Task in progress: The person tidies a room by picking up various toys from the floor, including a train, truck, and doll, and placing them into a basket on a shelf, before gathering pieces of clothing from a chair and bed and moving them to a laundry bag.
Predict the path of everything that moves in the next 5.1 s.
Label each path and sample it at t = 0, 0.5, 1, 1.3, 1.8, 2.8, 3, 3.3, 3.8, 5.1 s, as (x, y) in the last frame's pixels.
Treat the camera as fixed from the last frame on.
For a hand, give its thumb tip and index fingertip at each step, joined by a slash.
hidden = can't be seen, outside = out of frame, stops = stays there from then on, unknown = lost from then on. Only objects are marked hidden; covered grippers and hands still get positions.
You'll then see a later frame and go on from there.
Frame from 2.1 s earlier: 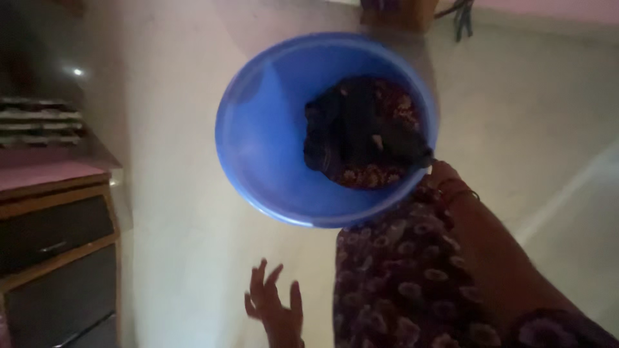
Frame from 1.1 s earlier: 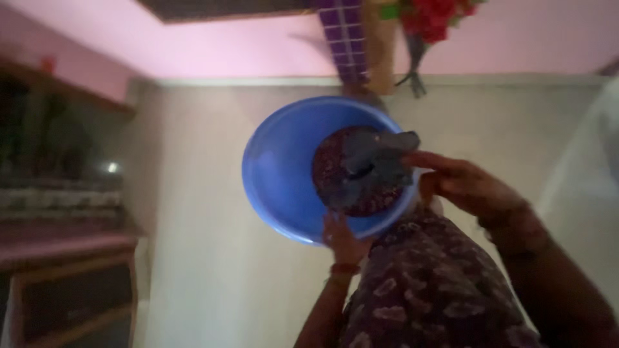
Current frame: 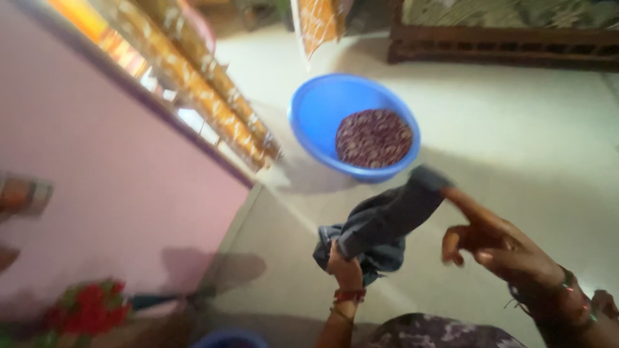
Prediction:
grey garment: (377, 228) (440, 137) (502, 18) outside outside outside outside outside outside outside
left hand: (349, 246)/(339, 234) (413, 134)/(416, 128) (486, 58)/(486, 40) (480, 2)/outside outside outside outside outside outside outside
right hand: (483, 261)/(445, 198) (461, 171)/(465, 113) (506, 31)/outside outside outside outside outside outside outside outside

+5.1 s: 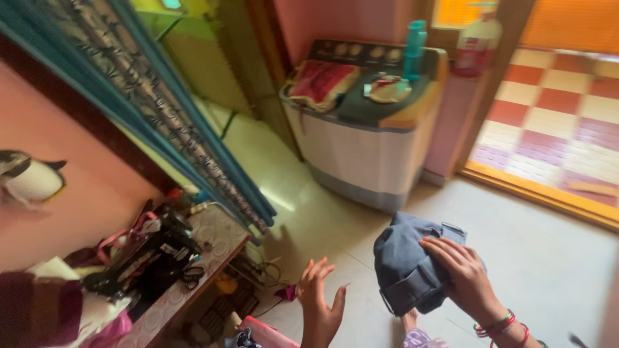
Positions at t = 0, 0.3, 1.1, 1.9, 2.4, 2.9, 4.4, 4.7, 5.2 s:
grey garment: (411, 263) (362, 158) (256, 84) (174, 59) (114, 51) (87, 37) outside outside outside
left hand: (342, 285)/(330, 264) (342, 189)/(326, 168) (254, 94)/(248, 93) (162, 80)/(154, 76) (115, 94)/(107, 91) (78, 71)/(63, 65) outside outside outside
right hand: (436, 273)/(424, 238) (376, 169)/(362, 151) (271, 91)/(259, 80) (187, 64)/(177, 55) (128, 55)/(117, 48) (100, 43)/(92, 34) outside outside (2, 75)/outside

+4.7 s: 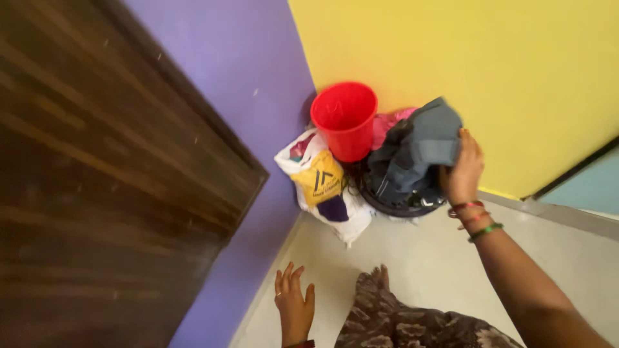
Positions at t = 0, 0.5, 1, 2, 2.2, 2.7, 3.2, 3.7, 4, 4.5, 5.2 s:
grey garment: (421, 150) (402, 129) hidden hidden hidden hidden hidden hidden hidden hidden hidden
left hand: (311, 282)/(302, 265) (377, 181)/(380, 159) (489, 269)/(510, 259) outside outside unknown
right hand: (445, 162)/(463, 128) (459, 195)/(478, 165) outside outside unknown

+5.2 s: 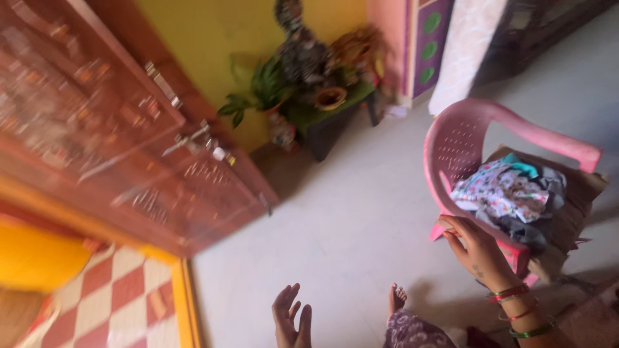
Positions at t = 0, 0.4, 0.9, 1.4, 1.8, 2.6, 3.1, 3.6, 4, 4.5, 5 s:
left hand: (305, 308)/(287, 289) (321, 180)/(313, 168) (331, 103)/(327, 94) (414, 33)/(418, 23) outside outside outside outside outside outside outside
right hand: (446, 236)/(443, 219) (431, 120)/(431, 107) (434, 71)/(436, 62) (499, 43)/(508, 35) outside outside outside outside outside outside outside

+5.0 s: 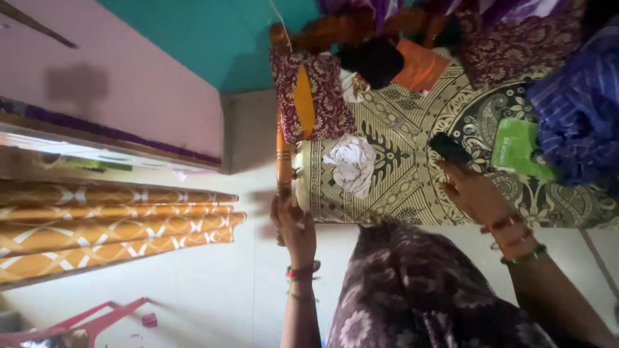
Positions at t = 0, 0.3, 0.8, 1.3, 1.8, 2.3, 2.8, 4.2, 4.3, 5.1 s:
crumpled white cloth: (351, 164) (351, 164) (354, 164) (349, 153) (340, 221) (347, 234) (300, 261) outside outside outside
small silver trinket: (399, 125) (399, 125) (399, 125) (399, 125) (399, 125) (395, 124) (317, 198) outside outside outside
left hand: (310, 216)/(286, 201) (314, 220)/(292, 205) (319, 252)/(299, 238) (344, 225)/(312, 209) (342, 223)/(324, 218) (350, 248)/(330, 244) (306, 288)/(285, 290) outside outside outside
right hand: (443, 189)/(439, 164) (404, 159)/(393, 142) (368, 163)/(359, 161) (350, 179)/(338, 174) (382, 142)/(375, 127) (376, 132)/(379, 130) (322, 208)/(315, 201) outside outside outside

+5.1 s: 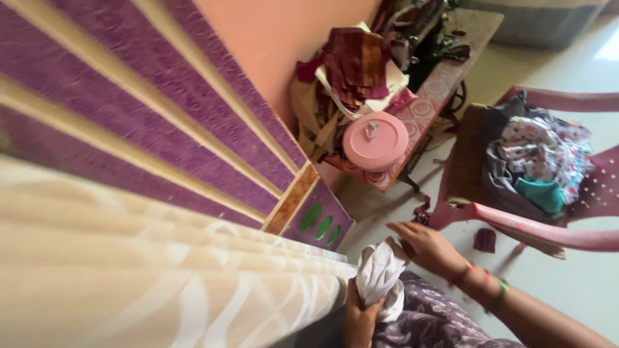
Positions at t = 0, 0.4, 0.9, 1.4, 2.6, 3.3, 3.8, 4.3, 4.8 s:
crumpled white cloth: (381, 276) (529, 269) outside outside outside outside outside outside outside
left hand: (383, 296)/(368, 273) (562, 304)/(546, 259) outside outside outside outside outside outside outside
right hand: (395, 245)/(389, 225) (532, 316)/(554, 261) outside outside outside outside outside outside outside

